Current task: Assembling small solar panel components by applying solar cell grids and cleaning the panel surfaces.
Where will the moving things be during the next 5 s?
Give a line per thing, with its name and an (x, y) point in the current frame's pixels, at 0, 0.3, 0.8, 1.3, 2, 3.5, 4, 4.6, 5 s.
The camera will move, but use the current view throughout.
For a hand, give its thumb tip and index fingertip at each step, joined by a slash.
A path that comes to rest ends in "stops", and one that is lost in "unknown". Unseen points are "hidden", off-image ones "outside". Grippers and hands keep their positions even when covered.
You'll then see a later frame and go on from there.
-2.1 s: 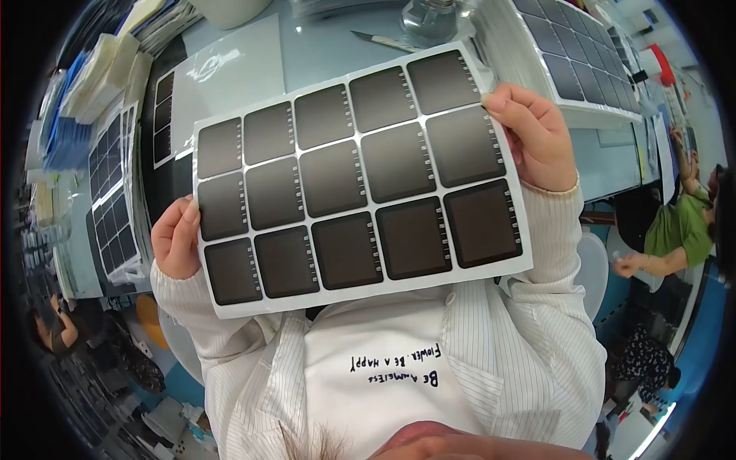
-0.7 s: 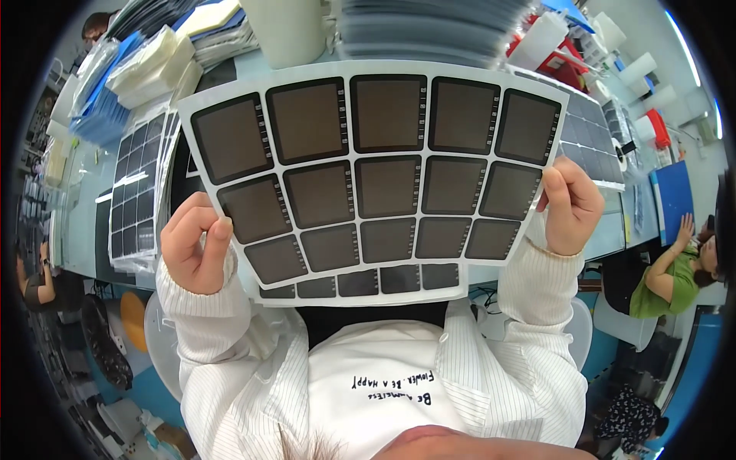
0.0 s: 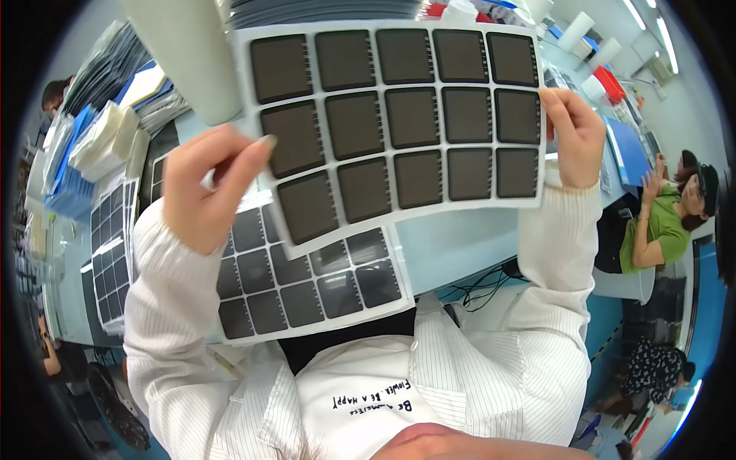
white sheet of dark square panels: (412, 118) (497, 102) (503, 108) (495, 110) stops
white sheet of dark square panels: (301, 274) (301, 274) (301, 274) (301, 274) (326, 262) (296, 261) (271, 271) (276, 269) (277, 276)
clear protective film: (308, 274) (308, 274) (308, 274) (308, 274) (333, 255) (199, 403) (189, 390) hidden hidden
left hand: (263, 147)/(251, 166) (431, 88)/(416, 101) (418, 137)/(397, 149) (360, 208)/(363, 175) (361, 183)/(366, 174) (153, 437)/(153, 437) (130, 369)/(134, 367) (197, 286)/(199, 300) (190, 298)/(192, 312)
right hand: (548, 94)/(538, 99) (561, 80)/(558, 88) (550, 85)/(549, 92) (580, 95)/(573, 97) (387, 174)/(380, 167) (385, 152)/(384, 161) (397, 200)/(390, 199) (379, 245)/(384, 250) (380, 247)/(393, 258)

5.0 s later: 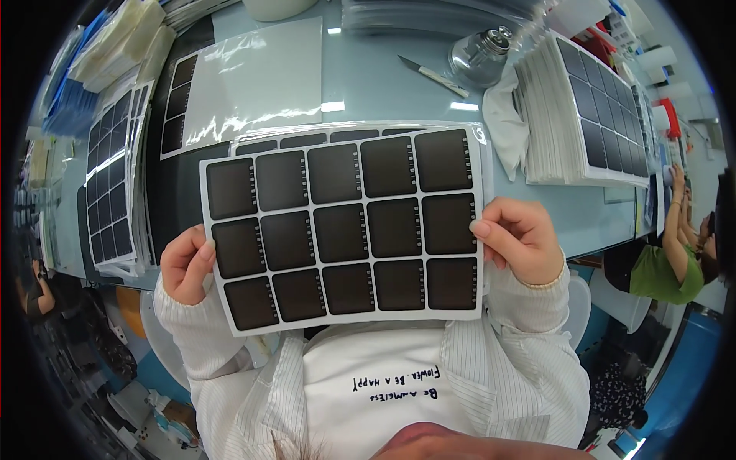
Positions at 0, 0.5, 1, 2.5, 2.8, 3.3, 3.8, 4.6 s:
white sheet of dark square panels: (339, 233) (354, 258) (368, 263) (356, 235) (355, 218) (382, 216) (393, 209) (396, 149)
left hand: (207, 246)/(208, 264) (207, 262)/(205, 276) (215, 258)/(216, 275) (202, 240)/(201, 257) (202, 220)/(205, 238) (216, 220)/(219, 241) (222, 217)/(225, 236) (178, 218)/(178, 227)
right hand: (479, 225)/(487, 241) (505, 262)/(514, 276) (521, 270)/(527, 281) (522, 217)/(523, 238) (522, 199)/(524, 216) (539, 190)/(539, 208) (548, 183)/(551, 202) (579, 188)/(577, 195)

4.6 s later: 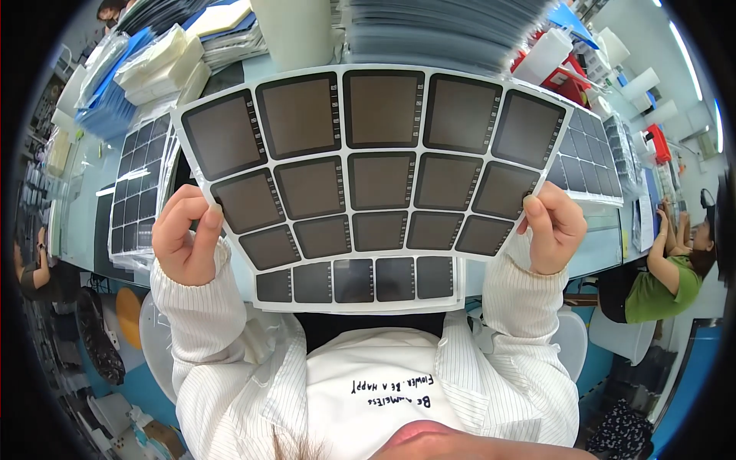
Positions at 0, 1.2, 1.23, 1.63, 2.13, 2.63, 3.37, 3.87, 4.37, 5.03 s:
white sheet of dark square panels: (381, 181) (530, 156) (539, 155) (571, 148) (560, 143) (561, 142) (572, 142) stops
white sheet of dark square panels: (354, 282) (354, 282) (354, 282) (354, 282) (354, 282) (354, 282) (354, 282) (386, 240) (361, 266) (367, 235)
clear protective film: (354, 282) (354, 282) (354, 282) (354, 282) (354, 282) (354, 282) (354, 282) (392, 237) (361, 263) (213, 343)
left hand: (216, 209)/(214, 216) (462, 126)/(443, 139) (478, 125)/(459, 137) (537, 124)/(521, 132) (440, 189)/(445, 161) (426, 198)/(437, 168) (433, 192)/(436, 162) (433, 185)/(433, 168) (441, 174)/(442, 168) (136, 357)/(136, 356)
right hand: (527, 200)/(529, 208) (618, 174)/(611, 174) (623, 173)/(616, 173) (626, 151)/(621, 155) (617, 149)/(613, 154) (618, 149)/(613, 150) (488, 189)/(486, 178) (458, 165)/(453, 156) (453, 154)/(449, 164) (458, 153)/(458, 163)

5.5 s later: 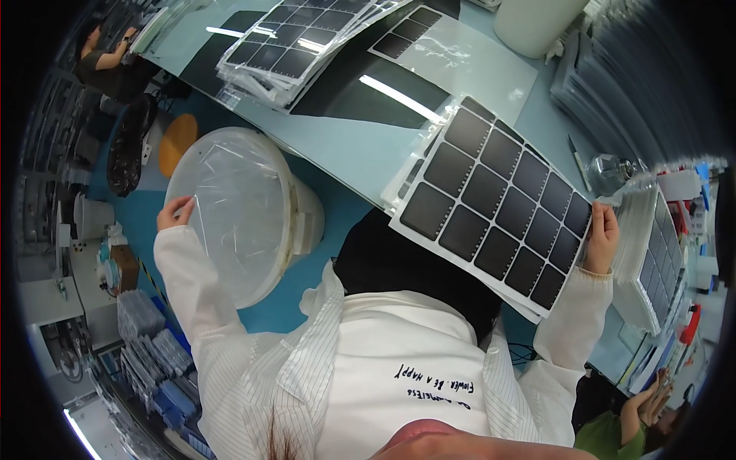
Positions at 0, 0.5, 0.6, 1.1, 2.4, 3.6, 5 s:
white sheet of dark square panels: (513, 214) (508, 213) (510, 214) (501, 209) (493, 216) (528, 216) (587, 180)
left hand: (186, 197)/(185, 196) (379, 139)/(369, 143) (403, 142)/(390, 146) (399, 144)/(380, 151) (384, 125)/(367, 140) (422, 125)/(407, 140) (460, 76)/(444, 81)
right hand: (599, 205)/(591, 209) (590, 242)/(583, 240) (582, 256)/(576, 256) (565, 269)/(560, 278) (581, 278)/(574, 289) (609, 271)/(600, 282) (650, 273)/(640, 279)

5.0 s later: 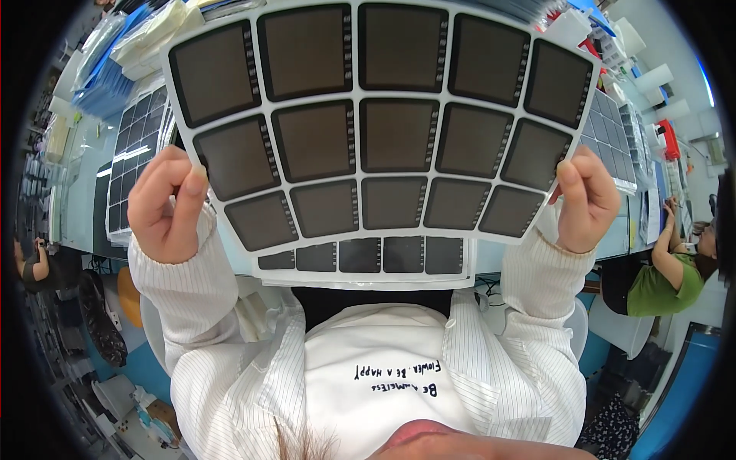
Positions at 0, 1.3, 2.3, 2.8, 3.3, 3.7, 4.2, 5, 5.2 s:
white sheet of dark square panels: (398, 136) (580, 119) (572, 121) (587, 121) stops
white sheet of dark square panels: (361, 255) (361, 255) (361, 255) (361, 255) (390, 213) (366, 200) (355, 202) (356, 201) (351, 204)
clear protective film: (361, 255) (361, 255) (361, 255) (361, 255) (397, 210) (383, 209) (150, 336) hidden hidden
left hand: (197, 170)/(194, 183) (542, 85)/(523, 97) (465, 159)/(466, 126) (444, 170)/(449, 132) (451, 137)/(449, 130) (335, 231)/(338, 229) (102, 361)/(105, 357) (187, 239)/(190, 240) (238, 210)/(236, 218)
right hand: (568, 165)/(560, 176) (652, 140)/(645, 142) (631, 134)/(626, 139) (653, 157)/(643, 152) (465, 131)/(461, 141) (457, 127)/(454, 140) (464, 126)/(465, 142) (477, 178)/(477, 181) (464, 193)/(470, 195)

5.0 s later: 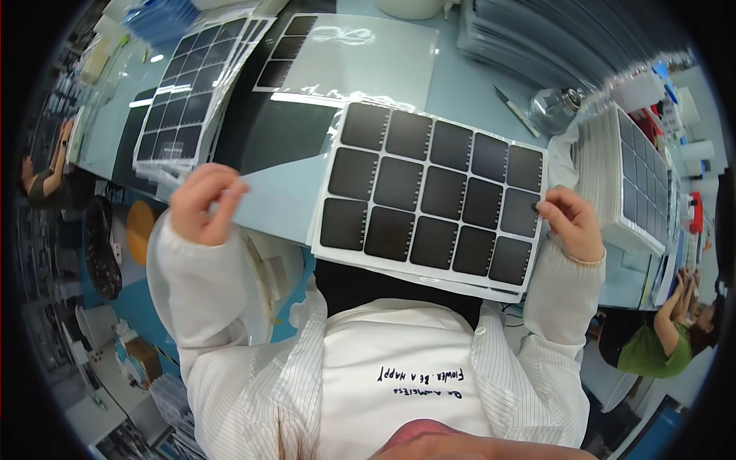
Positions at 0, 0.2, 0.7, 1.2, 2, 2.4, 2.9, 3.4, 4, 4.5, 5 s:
white sheet of dark square panels: (443, 193) (425, 196) (413, 202) (422, 226) (411, 248) (404, 246) (403, 248) (421, 230) (444, 212) (441, 204) (426, 203)
left hand: (235, 188)/(238, 189) (304, 169)/(296, 178) (303, 168)/(293, 176) (293, 183)/(282, 199) (294, 201)/(279, 211) (288, 203)/(271, 214) (281, 204)/(263, 214) (300, 177)/(286, 198) (311, 159)/(304, 179) (307, 148)/(302, 168) (296, 154)/(287, 173)
right hand: (544, 201)/(542, 204) (531, 212)/(535, 215) (523, 232)/(530, 231) (552, 252)/(555, 262) (552, 279)/(557, 285) (550, 278)/(556, 285) (552, 279)/(556, 285) (566, 256)/(565, 271) (582, 241)/(579, 258) (582, 233)/(578, 250) (575, 232)/(570, 250)

